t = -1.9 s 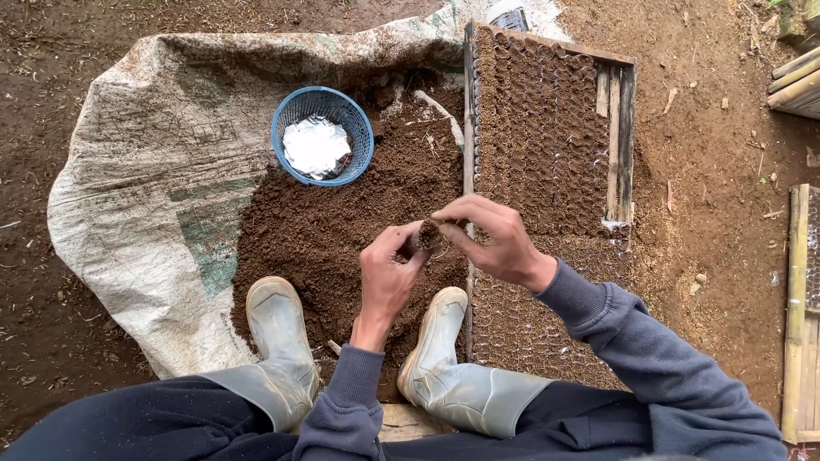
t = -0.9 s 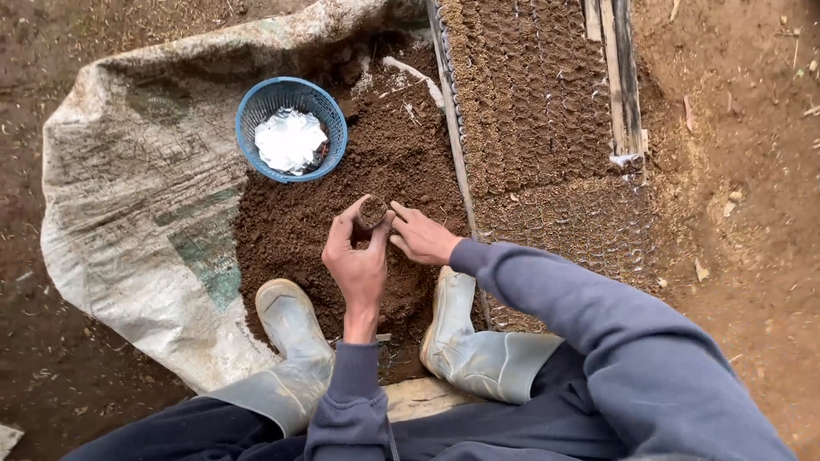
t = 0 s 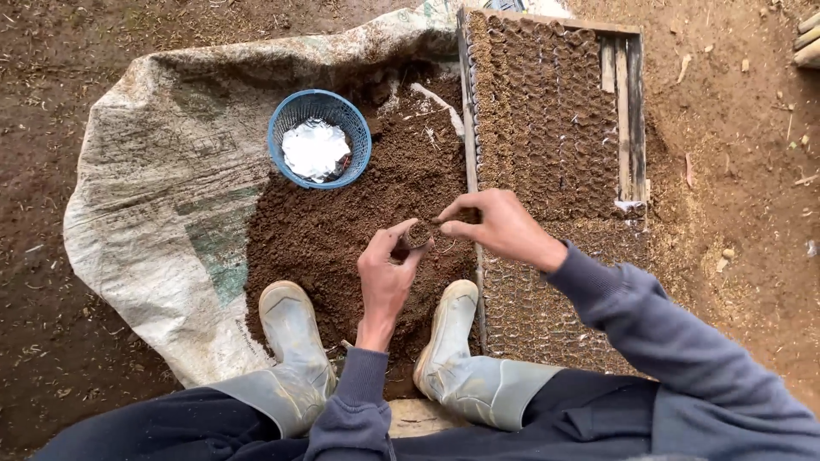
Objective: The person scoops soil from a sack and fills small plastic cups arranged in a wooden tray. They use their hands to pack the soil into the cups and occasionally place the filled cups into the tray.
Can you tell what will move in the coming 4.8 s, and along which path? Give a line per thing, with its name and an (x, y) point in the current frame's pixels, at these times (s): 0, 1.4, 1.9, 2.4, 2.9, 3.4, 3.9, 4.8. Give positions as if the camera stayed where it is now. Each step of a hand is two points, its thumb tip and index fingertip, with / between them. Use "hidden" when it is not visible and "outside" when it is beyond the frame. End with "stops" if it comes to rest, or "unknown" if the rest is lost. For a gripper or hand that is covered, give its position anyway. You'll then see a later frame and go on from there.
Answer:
small soil-filled plastic cup: (418, 234) (443, 245) (443, 244) (442, 243) (429, 240) (434, 238) (427, 244) (424, 245)
left hand: (430, 243)/(413, 221) (446, 255)/(440, 234) (442, 256)/(439, 231) (441, 256)/(440, 232) (440, 248)/(431, 235) (433, 244)/(431, 227) (437, 254)/(431, 232) (436, 253)/(426, 235)
right hand: (445, 231)/(442, 222) (435, 214)/(437, 205) (440, 214)/(438, 217) (439, 214)/(438, 215) (440, 243)/(437, 237) (438, 225)/(437, 223) (436, 239)/(435, 231) (439, 241)/(431, 228)

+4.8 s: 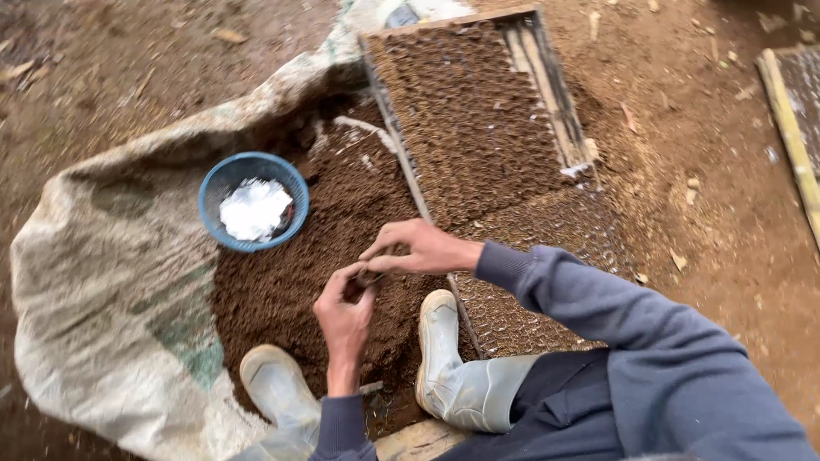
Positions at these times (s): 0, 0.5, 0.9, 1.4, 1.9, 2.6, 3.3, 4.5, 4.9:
small soil-filled plastic cup: (364, 277) (391, 260) (484, 200) (582, 153) (569, 159) (568, 163) (572, 167) hidden (561, 175)
left hand: (381, 280)/(365, 265) (408, 276)/(377, 252) (414, 292)/(390, 259) (419, 296)/(398, 265) (424, 292)/(406, 263) (422, 291)/(405, 264) (420, 292)/(406, 264) (417, 286)/(398, 269) (398, 300)/(384, 290)
right hand: (373, 270)/(365, 259) (397, 257)/(383, 256) (482, 196)/(468, 199) (581, 154)/(575, 151) (566, 161)/(557, 155) (578, 166)/(556, 156) (574, 160)/(565, 155) (562, 117)/(559, 106) (297, 202)/(296, 203)

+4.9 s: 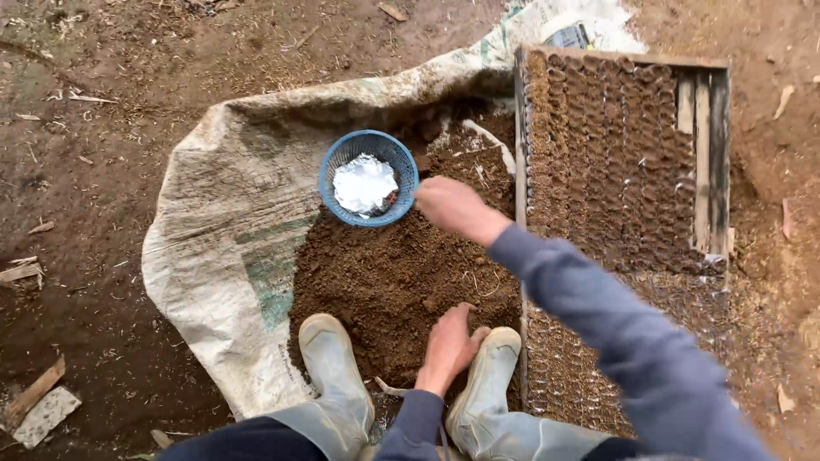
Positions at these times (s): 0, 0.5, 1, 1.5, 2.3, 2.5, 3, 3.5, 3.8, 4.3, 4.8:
small clear plastic cup sleeve: hidden (395, 194) (419, 220) (495, 273) (511, 295) (520, 309) (541, 336) (537, 328) (547, 331) (544, 327) (539, 336)
left hand: (488, 336)/(475, 318) (467, 301)/(461, 297) (426, 258)/(418, 264) (478, 284)/(476, 276) (490, 300)/(476, 286) (508, 315)/(509, 307) (536, 330)/(534, 321) (549, 335)/(542, 323) (540, 329)/(538, 326) (543, 330)/(544, 334) (530, 325)/(528, 321)
right hand: (420, 203)/(417, 202) (389, 201)/(393, 204) (419, 228)/(419, 221) (496, 294)/(489, 298) (516, 301)/(505, 295) (512, 320)/(501, 313) (531, 319)/(536, 321) (541, 317)/(537, 313) (569, 288)/(550, 310) (551, 301)/(546, 325) (538, 328)/(532, 318)

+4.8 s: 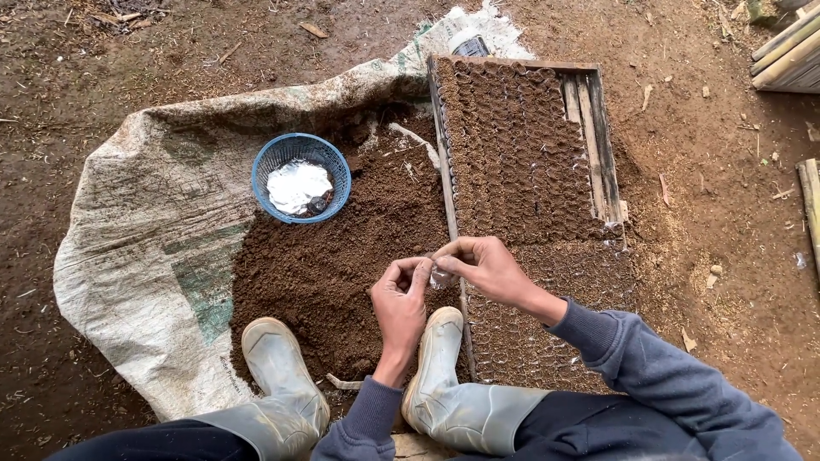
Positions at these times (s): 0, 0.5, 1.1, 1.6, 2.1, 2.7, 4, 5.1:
small clear plastic cup sleeve: (439, 273) (435, 268) (432, 269) (424, 262) (428, 263) (426, 259) (368, 250) (344, 248)
left hand: (430, 262)/(429, 262) (422, 261)/(425, 265) (431, 262)/(427, 255) (421, 264)/(416, 266) (428, 261)/(429, 267) (427, 276)/(437, 268) (370, 261)/(364, 246) (352, 256)/(334, 249)
right hand: (437, 264)/(433, 260) (434, 261)/(435, 261) (433, 267)/(427, 260) (434, 261)/(433, 254) (433, 259)/(432, 256) (439, 260)/(439, 251) (373, 266)/(376, 256) (380, 231)/(375, 218)

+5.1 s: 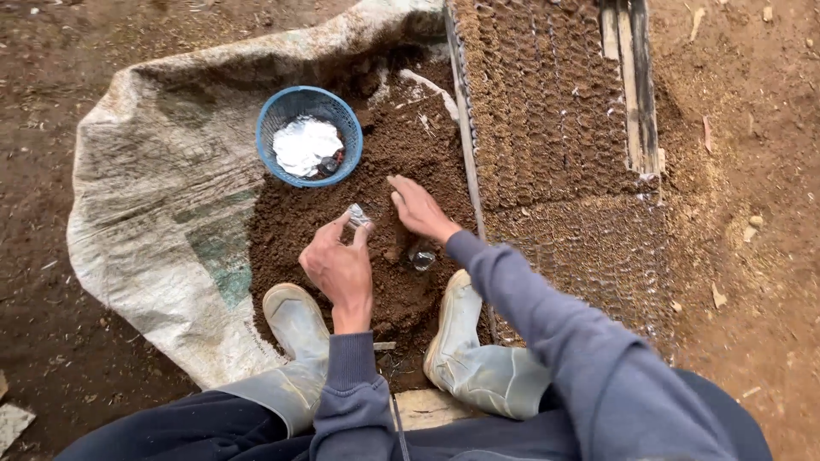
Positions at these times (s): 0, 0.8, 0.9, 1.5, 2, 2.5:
small clear plastic cup sleeve: (357, 216) (385, 229) (391, 234) (401, 242) (390, 235) (357, 232)
left hand: (366, 225)/(347, 217) (387, 240)/(382, 226) (391, 247)/(387, 233) (396, 255)/(399, 243) (382, 244)/(384, 231) (365, 236)/(363, 217)
right hand: (395, 193)/(389, 179) (406, 240)/(407, 235) (413, 240)/(410, 236) (407, 250)/(404, 230) (399, 231)/(394, 228) (346, 233)/(336, 206)

